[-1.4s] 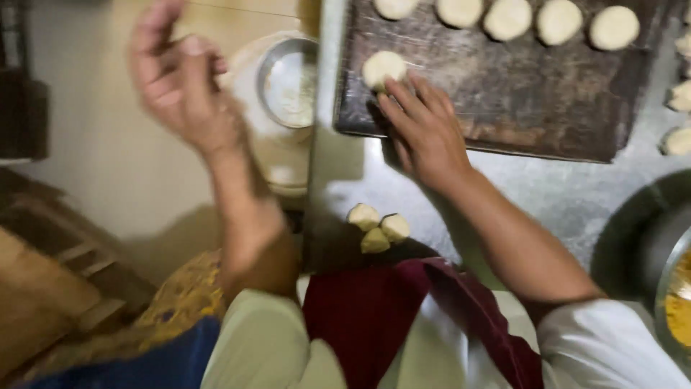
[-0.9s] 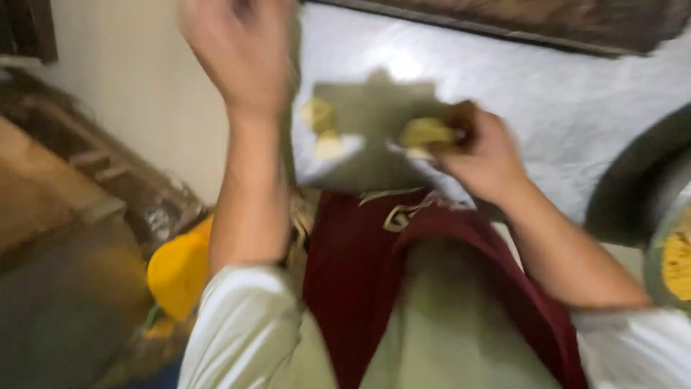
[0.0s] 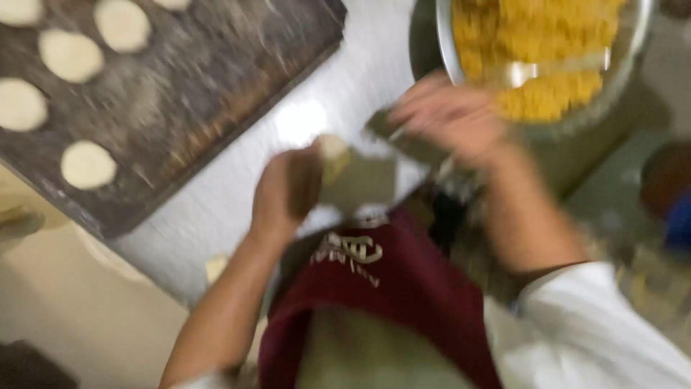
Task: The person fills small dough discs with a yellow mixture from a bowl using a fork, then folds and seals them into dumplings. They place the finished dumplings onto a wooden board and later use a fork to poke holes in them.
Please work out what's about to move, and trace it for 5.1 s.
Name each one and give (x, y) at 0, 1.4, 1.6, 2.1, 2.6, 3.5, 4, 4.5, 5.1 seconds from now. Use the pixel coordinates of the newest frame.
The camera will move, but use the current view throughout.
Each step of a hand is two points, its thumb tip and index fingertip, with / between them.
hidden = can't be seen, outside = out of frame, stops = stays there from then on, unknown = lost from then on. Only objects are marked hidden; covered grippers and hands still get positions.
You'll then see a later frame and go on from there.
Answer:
metal fork: (545, 70) (519, 109) (524, 99) (543, 59) (541, 65) (538, 74) stops
small dough piece: (330, 156) (345, 156) (382, 122) (527, 42) (477, 67) (382, 136) (383, 137) (380, 132) (369, 126)
left hand: (317, 172)/(322, 150) (350, 155)/(348, 143) (391, 125)/(385, 108) (535, 8)/(527, 29) (476, 51)/(480, 41) (395, 162)/(372, 111) (381, 144)/(381, 135) (369, 146)/(355, 103) (112, 295)/(88, 284)
right hand: (410, 115)/(395, 111) (541, 133)/(526, 122) (553, 124)/(535, 117) (567, 112)/(570, 84) (573, 55)/(544, 38) (402, 141)/(397, 134) (401, 140)/(387, 112) (373, 107)/(368, 101) (358, 139)/(350, 122)

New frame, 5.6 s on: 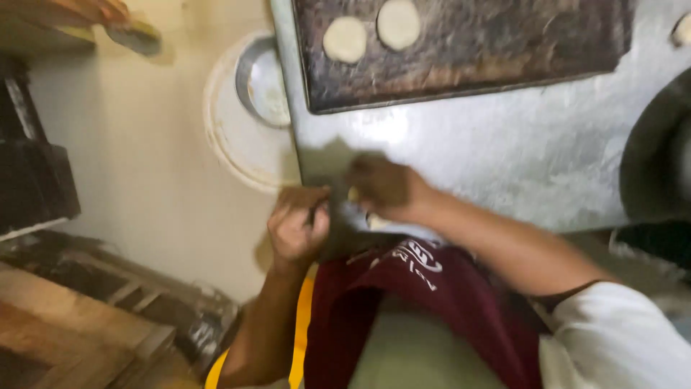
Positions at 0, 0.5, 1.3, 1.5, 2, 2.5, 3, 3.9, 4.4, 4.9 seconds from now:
small dough piece: (355, 196) (512, 205) (508, 190) (496, 191) (492, 194) (589, 167) outside (578, 187) (531, 189) (540, 174)
left hand: (324, 198)/(330, 193) (514, 240)/(505, 221) (508, 229)/(513, 177) (498, 192)/(489, 169) (500, 198)/(498, 185) (635, 171)/(598, 153) outside (610, 205)/(597, 172) (541, 196)/(549, 153) (473, 186)/(484, 171)
right hand: (356, 191)/(350, 180) (536, 195)/(531, 163) outside outside outside outside outside (606, 195)/(617, 181) (543, 188)/(565, 158) (512, 161)/(513, 161)

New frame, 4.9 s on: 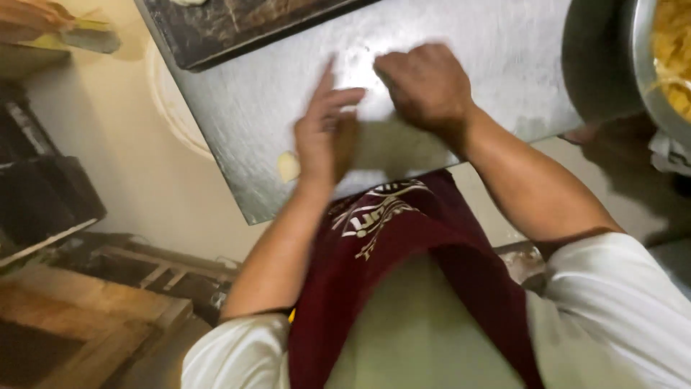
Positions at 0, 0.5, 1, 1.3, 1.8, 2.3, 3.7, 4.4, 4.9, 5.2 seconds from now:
metal fork: (674, 82) (674, 82) (674, 82) (674, 82) (674, 82) (649, 95) outside outside outside outside
small dough piece: (450, 88) (451, 63) outside stops
small dough piece: (288, 166) (288, 166) (358, 134) (407, 111) (424, 113) (437, 110) outside outside (597, 70) (509, 96)
left hand: (359, 116)/(355, 96) (169, 151)/(159, 130) (187, 149)/(179, 132) (348, 144)/(351, 137) (406, 152)/(408, 128) (421, 120)/(414, 115) outside outside (573, 110)/(574, 28) (509, 111)/(516, 73)
right hand: (390, 78)/(398, 78) (440, 78)/(443, 55) (293, 175)/(293, 169) (411, 97)/(416, 75) (438, 63)/(410, 85) outside outside outside (588, 115)/(616, 76) (522, 100)/(529, 90)

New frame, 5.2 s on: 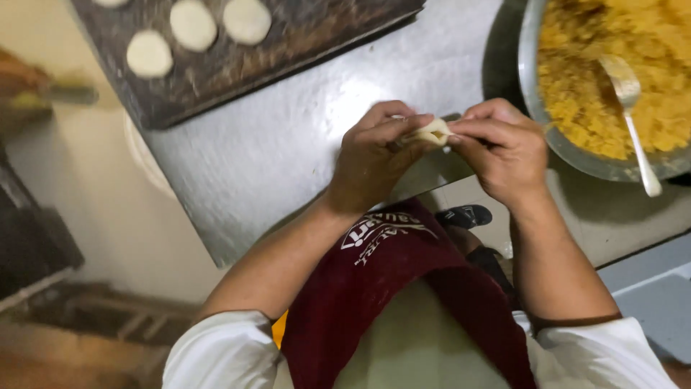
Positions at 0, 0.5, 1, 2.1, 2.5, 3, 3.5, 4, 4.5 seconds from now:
metal fork: (632, 121) (632, 121) (632, 121) (632, 121) (632, 121) (632, 121) (632, 121) (614, 92) (621, 115)
small dough piece: (428, 133) (406, 138) (409, 145) (404, 132) outside stops
small dough piece: hidden hidden hidden hidden hidden (417, 47) (404, 100) (394, 139) (405, 150)
left hand: (433, 145)/(432, 113) (409, 142)/(412, 132) (403, 136)/(402, 133) (285, 164)/(285, 156) (288, 149)/(298, 144) (313, 165)/(315, 157) (381, 169)/(387, 144) (387, 136)/(377, 97) (395, 133)/(395, 135)
right hand: (446, 134)/(448, 125) (418, 140)/(410, 118) (420, 146)/(408, 133) (391, 138)/(389, 120) outside (409, 55)/(433, 30) (396, 87)/(380, 77) (605, 119)/(603, 117) (686, 167)/(667, 153)

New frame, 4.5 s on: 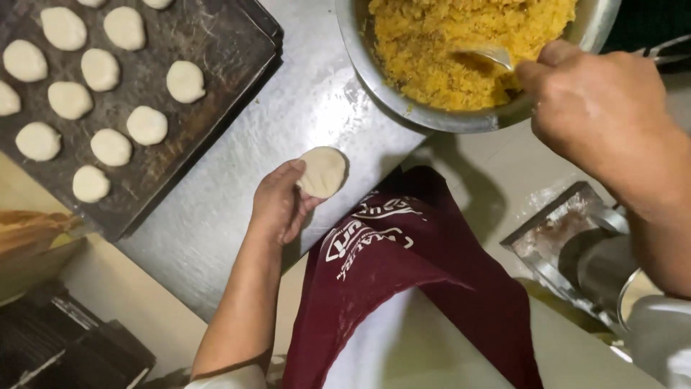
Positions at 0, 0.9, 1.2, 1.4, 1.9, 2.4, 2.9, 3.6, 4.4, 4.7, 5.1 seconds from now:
metal fork: (499, 59) (492, 80) (451, 76) (441, 93) (487, 77) (501, 54) (502, 43) stops
small dough piece: (322, 172) (389, 93) (342, 61) (348, 75) (413, 75) (410, 54) (316, 144) (321, 163) (318, 161) (317, 160) (275, 95)
left hand: (302, 162)/(310, 161) (375, 100)/(376, 75) (346, 71)/(335, 49) (345, 78)/(337, 61) (400, 86)/(398, 66) (367, 43)/(404, 36) (320, 141)/(306, 116) (316, 165)/(307, 168) (254, 177)/(232, 155) (190, 212)/(174, 196) (182, 131)/(160, 106)
right hand: (556, 89)/(536, 82) (530, 109)/(512, 88) (485, 100)/(486, 99) (484, 116)/(479, 127) (514, 100)/(503, 84) (541, 91)/(537, 72) (333, 129)/(327, 124) (334, 158)/(324, 146) (268, 130)/(260, 123) (293, 93)/(287, 85) (282, 109)/(261, 87)

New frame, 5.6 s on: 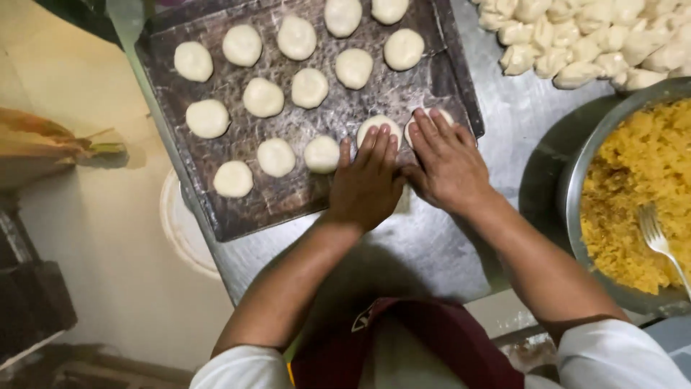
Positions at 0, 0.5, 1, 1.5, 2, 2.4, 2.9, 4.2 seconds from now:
left hand: (403, 183)/(396, 142) (387, 108)/(365, 59) (350, 73)/(316, 29) (302, 72)/(252, 37) unknown
right hand: (404, 174)/(410, 134) (373, 88)/(388, 47) (360, 47)/(367, 8) (329, 72)/(332, 28) (327, 89)/(331, 81) (315, 135)/(309, 98) (208, 106)/(198, 70) (577, 275)/(575, 255)

